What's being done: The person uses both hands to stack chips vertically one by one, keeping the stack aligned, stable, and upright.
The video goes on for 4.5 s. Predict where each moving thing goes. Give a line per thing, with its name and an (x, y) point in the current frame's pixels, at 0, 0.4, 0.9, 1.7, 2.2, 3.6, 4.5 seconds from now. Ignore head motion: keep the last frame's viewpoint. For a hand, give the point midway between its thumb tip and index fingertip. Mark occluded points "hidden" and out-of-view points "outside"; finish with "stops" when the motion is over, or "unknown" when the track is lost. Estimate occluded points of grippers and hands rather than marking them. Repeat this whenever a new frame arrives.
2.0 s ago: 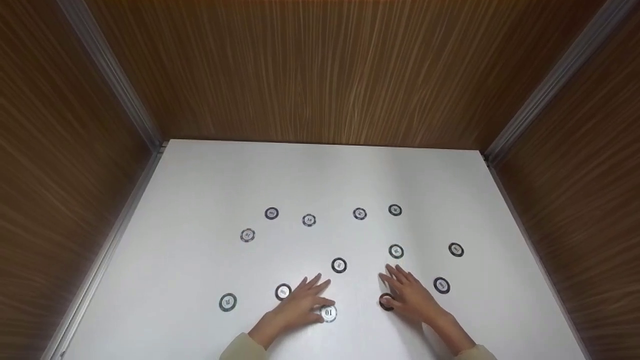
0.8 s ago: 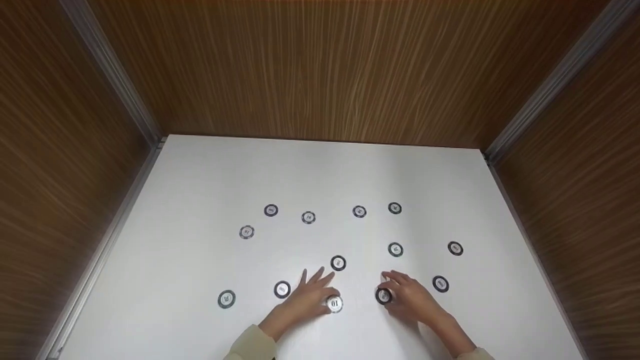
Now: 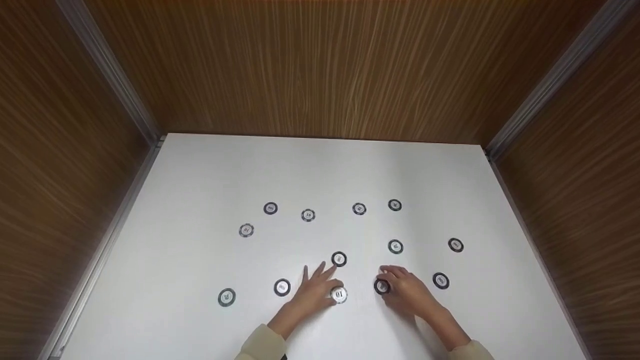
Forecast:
black poker chip: (382, 286) (383, 286) (377, 281) (357, 285) (344, 294) (338, 293) (338, 293)
right hand: (386, 283) (387, 283) (379, 279) (358, 289) (349, 299) (340, 293) (342, 293)

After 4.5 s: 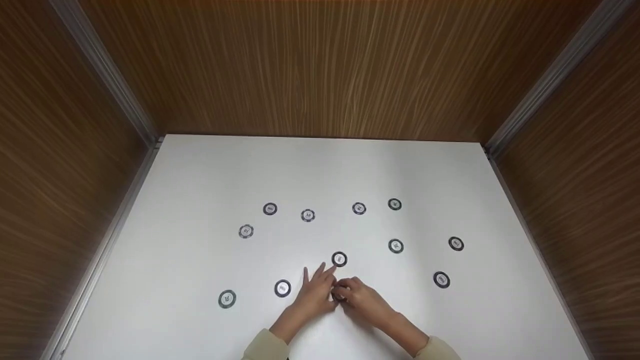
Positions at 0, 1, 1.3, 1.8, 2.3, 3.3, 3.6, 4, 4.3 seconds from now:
black poker chip: (339, 293) (340, 294) (340, 293) (340, 294) (345, 290) (355, 269) stops
black poker chip: (339, 259) (339, 260) (339, 260) (341, 258) (353, 251) (370, 246) (370, 245) (365, 248) (360, 251)
left hand: (340, 291) (341, 292) (342, 292) (343, 292) (347, 287) (357, 268) (358, 265) stops
right hand: (342, 294) (340, 258) (339, 258) (341, 259) (351, 256) (369, 249) (369, 249) (364, 251) (361, 254)

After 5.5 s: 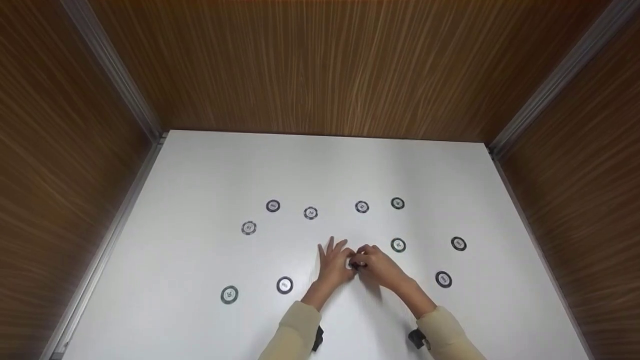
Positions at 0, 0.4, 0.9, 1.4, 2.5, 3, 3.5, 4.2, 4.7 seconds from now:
right hand: (359, 262) (358, 261) (364, 259) (364, 260) (436, 235) (455, 238) stops

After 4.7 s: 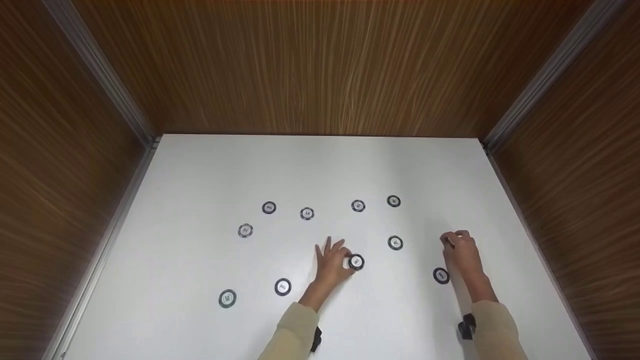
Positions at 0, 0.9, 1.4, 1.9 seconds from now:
black poker chip: (450, 241) (446, 242) (439, 242) (425, 241)
right hand: (449, 237) (445, 240) (434, 240) (422, 241)

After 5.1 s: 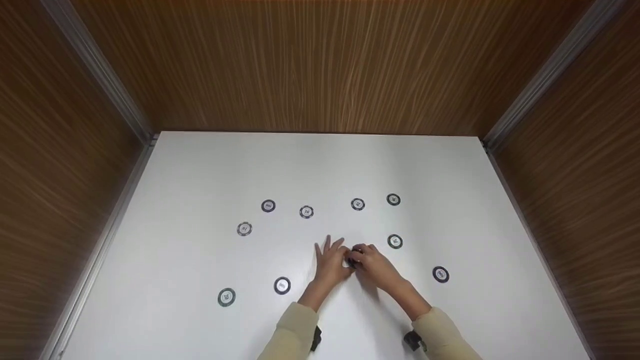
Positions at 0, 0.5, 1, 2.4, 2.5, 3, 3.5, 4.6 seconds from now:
right hand: (356, 257) (355, 258) (356, 259) (418, 250) (423, 252) (435, 258) (438, 263) (440, 260)

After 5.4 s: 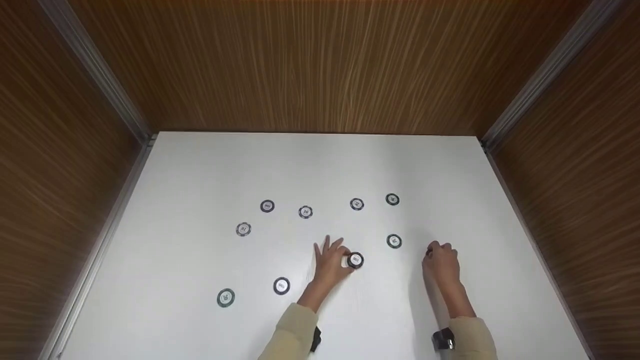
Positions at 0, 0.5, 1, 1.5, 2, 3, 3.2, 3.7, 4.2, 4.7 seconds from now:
dark purple poker chip: (431, 250) (430, 250) (429, 249) (425, 251) (423, 252) (411, 250) (406, 249) (392, 251) (377, 253) (362, 255)
right hand: (434, 249) (434, 248) (430, 245) (424, 247) (422, 248) (409, 248) (404, 248) (391, 250) (377, 251) (364, 254)

